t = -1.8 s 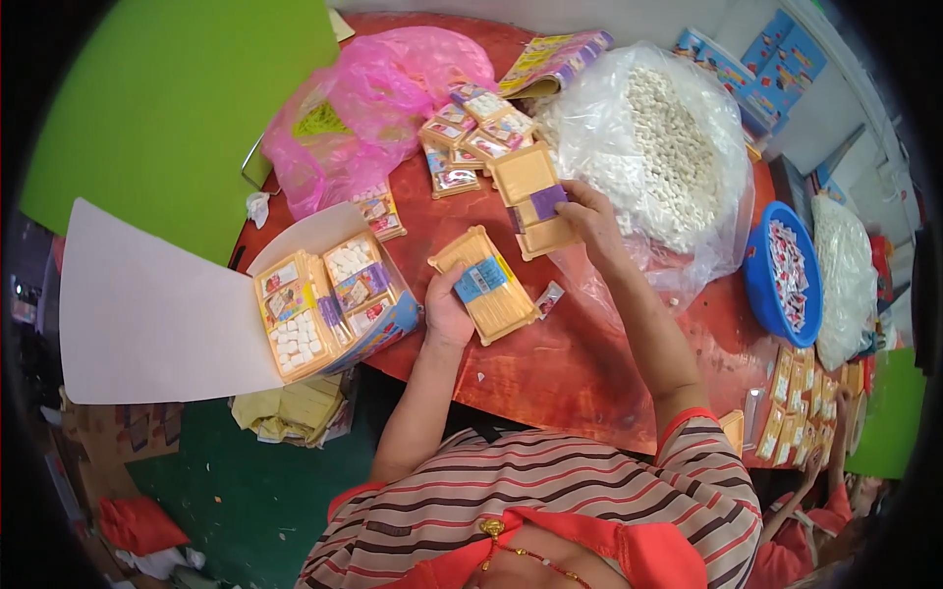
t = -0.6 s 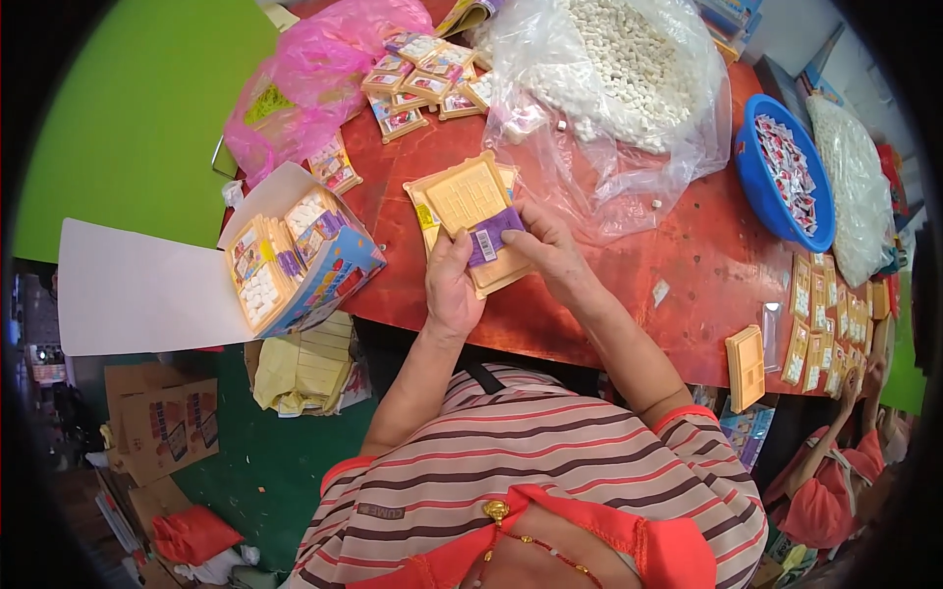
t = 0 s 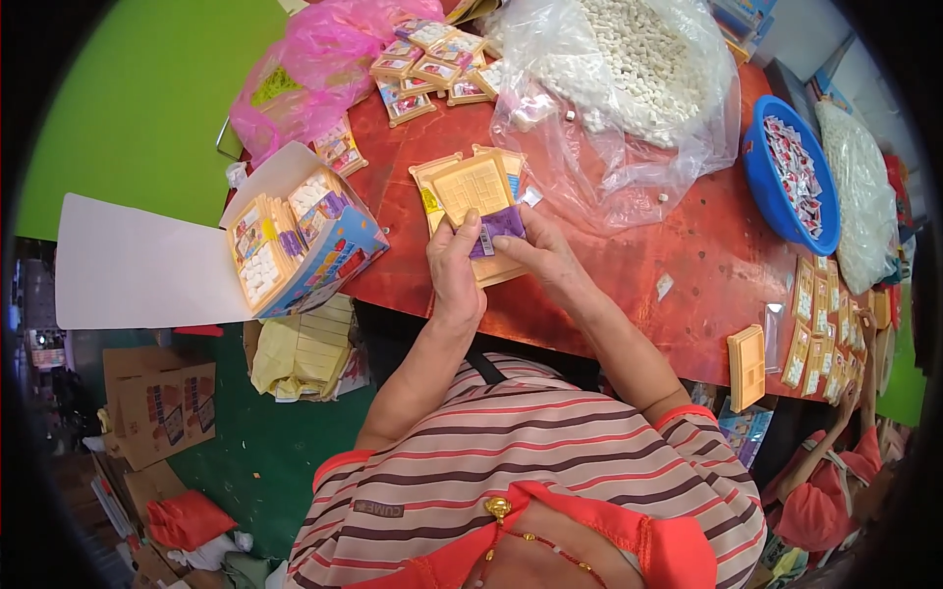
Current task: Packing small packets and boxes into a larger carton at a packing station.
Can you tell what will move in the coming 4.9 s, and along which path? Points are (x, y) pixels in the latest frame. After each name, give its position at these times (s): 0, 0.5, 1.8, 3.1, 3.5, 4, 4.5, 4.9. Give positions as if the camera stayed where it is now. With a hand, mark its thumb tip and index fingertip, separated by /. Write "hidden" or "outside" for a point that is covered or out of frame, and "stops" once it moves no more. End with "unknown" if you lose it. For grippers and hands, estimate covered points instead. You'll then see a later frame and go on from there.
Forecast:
candy tray with purple band: (483, 218) (482, 226) (509, 221) (510, 182) (502, 197) (503, 195) (508, 206) (502, 236)
candy tray with blue band: (504, 168) (504, 168) (504, 168) (479, 201) (476, 218) hidden hidden hidden
left hand: (468, 213)/(474, 197) (484, 231)/(485, 208) (490, 233)/(492, 206) (474, 212)/(474, 193) (460, 221)/(444, 197) (488, 198)/(491, 182) (502, 222)/(450, 170) (498, 248)/(475, 197)
right hand: (496, 238)/(484, 211) (494, 242)/(483, 223) (521, 240)/(510, 210) (522, 187)/(513, 173) (514, 199)/(511, 177) (515, 197)/(514, 169) (518, 213)/(522, 158) (507, 233)/(502, 174)

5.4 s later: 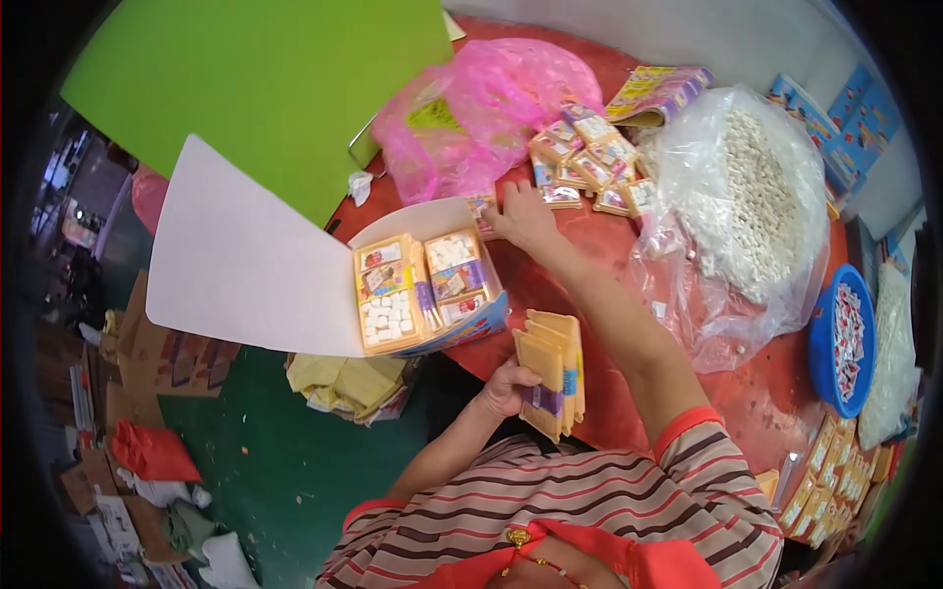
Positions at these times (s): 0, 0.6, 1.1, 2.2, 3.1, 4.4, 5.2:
candy tray with purple band: (539, 386) (547, 394) (539, 391) (554, 361) (563, 367) (580, 323) (580, 323)
candy tray with blue band: (564, 374) (574, 392) (569, 385) (577, 347) (590, 356) (610, 316) (610, 316)
candy tray with yellow label: (483, 215) (522, 239) (560, 264) (604, 357) (608, 360) hidden hidden
candy tray with pink band: hidden hidden hidden hidden (623, 171) (683, 366) (634, 391)
left hand: (534, 381)/(563, 346) (536, 397)/(574, 363) (532, 390)/(566, 354) (547, 354)/(568, 320) (557, 360)/(578, 329) (591, 347)/(576, 297) (611, 396)/(628, 372)
right hand: (494, 213)/(503, 201) (498, 245)/(486, 218) (579, 295)/(563, 252) (618, 329)/(610, 296) (645, 201)/(647, 177) (697, 410)/(700, 381) (671, 420)/(707, 394)

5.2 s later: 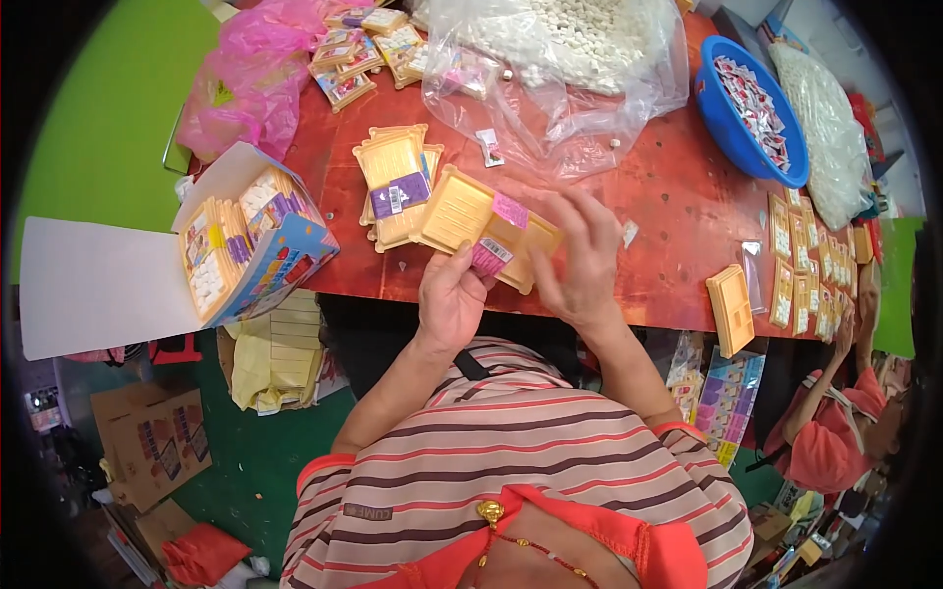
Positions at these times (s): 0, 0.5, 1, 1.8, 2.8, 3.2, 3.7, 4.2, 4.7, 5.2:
candy tray with pink band: (488, 228) (480, 250) (474, 262) (510, 240) (509, 239) (522, 239) (533, 233) (521, 245) (502, 257) (510, 249)
left hand: (460, 244)/(472, 212) (450, 245)/(478, 218) (473, 258)/(481, 234) (450, 258)/(467, 236) (500, 267)/(502, 256) (512, 274)/(518, 257) (522, 278)/(537, 250) (501, 258)/(495, 232) (497, 258)/(504, 239) (486, 265)/(482, 241)
right hand: (549, 240)/(568, 188) (514, 277)/(508, 248) (518, 297)/(500, 268) (517, 243)/(516, 244) (518, 244)/(511, 243) (530, 243)/(518, 239) (542, 237)/(527, 231) (533, 244)/(515, 238) (506, 271)/(494, 251) (513, 267)/(505, 242)

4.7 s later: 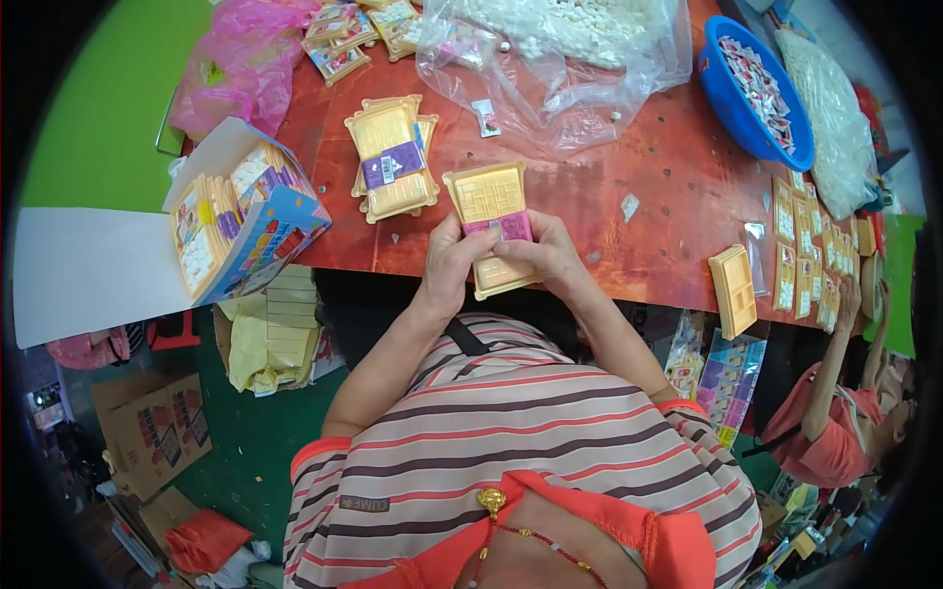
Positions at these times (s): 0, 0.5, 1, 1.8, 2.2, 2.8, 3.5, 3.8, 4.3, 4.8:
candy tray with yellow label: hidden hidden hidden hidden hidden (394, 173) (442, 215) (440, 219) (434, 130) (453, 121)
candy tray with pink band: (495, 228) (502, 220) (421, 128) (420, 140) (426, 142) (515, 191) (427, 147) (436, 150) (438, 187) (456, 187)
left hand: (490, 229)/(497, 210) (478, 236)/(473, 212) (365, 162)/(354, 148) (395, 157)/(376, 127) (414, 156)/(385, 129) (497, 224)/(449, 152) (384, 157)/(378, 147) (398, 146)/(404, 128) (441, 221)/(386, 142) (461, 211)/(404, 139)
right hand: (499, 243)/(487, 223) (506, 238)/(498, 213) (426, 134)/(423, 124) (433, 148)/(414, 131) (444, 154)/(423, 123) (510, 219)/(504, 155) (433, 160)/(423, 130) (446, 163)/(426, 131) (436, 214)/(495, 94) (452, 215)/(507, 110)

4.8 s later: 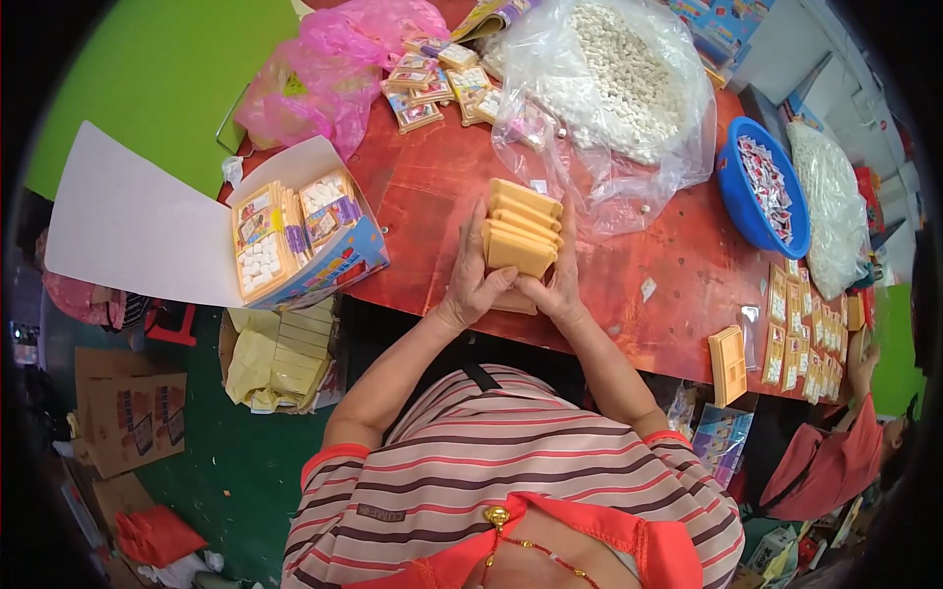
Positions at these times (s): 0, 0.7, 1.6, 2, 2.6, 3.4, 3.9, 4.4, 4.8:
candy tray with yellow label: (526, 196) (534, 254) (533, 276) (532, 286) (530, 252) (473, 198) (318, 174) (310, 189) (324, 200)
candy tray with pink band: (517, 253) (500, 283) (494, 326) (522, 202) hidden hidden hidden hidden hidden
left hand: (517, 274)/(476, 201) (490, 263)/(511, 243) (467, 267)/(512, 289) (462, 250)/(482, 202) (483, 210)/(505, 190) (416, 294)/(381, 232) (347, 282)/(339, 251) (350, 284)/(348, 253) (352, 303)/(349, 277)
right hand: (511, 276)/(570, 195) (518, 296)/(558, 205) (533, 345)/(504, 282) (527, 296)/(548, 205) (526, 250)/(524, 214) (478, 182)/(456, 158) (308, 158)/(316, 175) (298, 179)/(303, 187) (308, 186)/(307, 197)

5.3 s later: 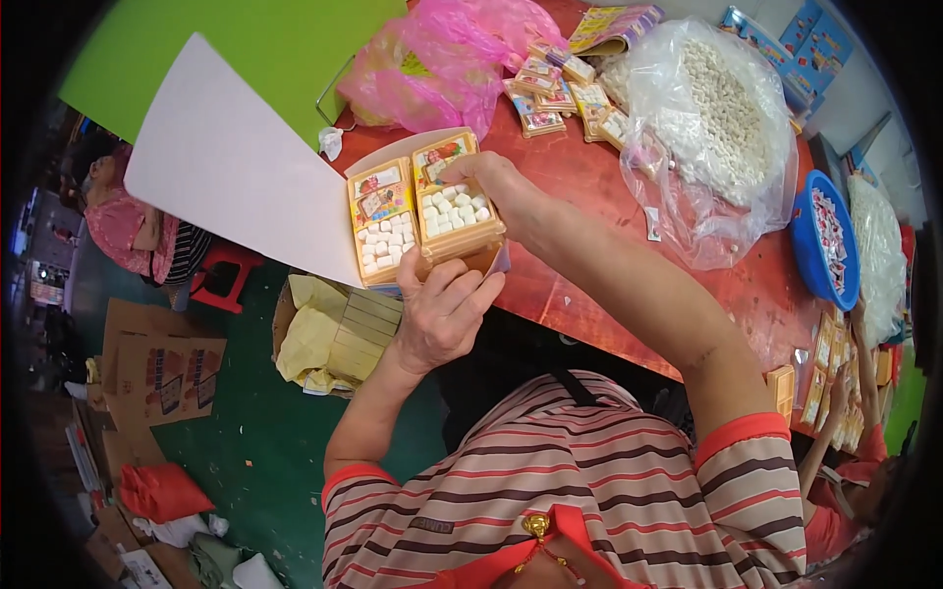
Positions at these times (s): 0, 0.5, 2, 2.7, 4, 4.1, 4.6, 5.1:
candy tray with yellow label: (451, 188) (463, 200) (442, 191) (435, 214) (534, 263) (529, 262) hidden hidden
blue display carton with white lid: (424, 215) (426, 216) (428, 216) (433, 218) (547, 239) (543, 239) (550, 244) (550, 244)
left hand: (478, 300)/(497, 279) (447, 293)/(446, 259) (481, 234)/(476, 223) (457, 212)/(446, 154) (437, 224)/(451, 186) (455, 237)/(466, 189) (528, 256)/(488, 188) (503, 233)/(486, 182)
right hand: (443, 174)/(429, 181) (449, 187)/(435, 193) (504, 255)/(492, 246) (514, 252)/(499, 242) (498, 255)/(501, 179) (495, 255)/(498, 182) (503, 253)/(499, 180) (503, 237)/(497, 174)

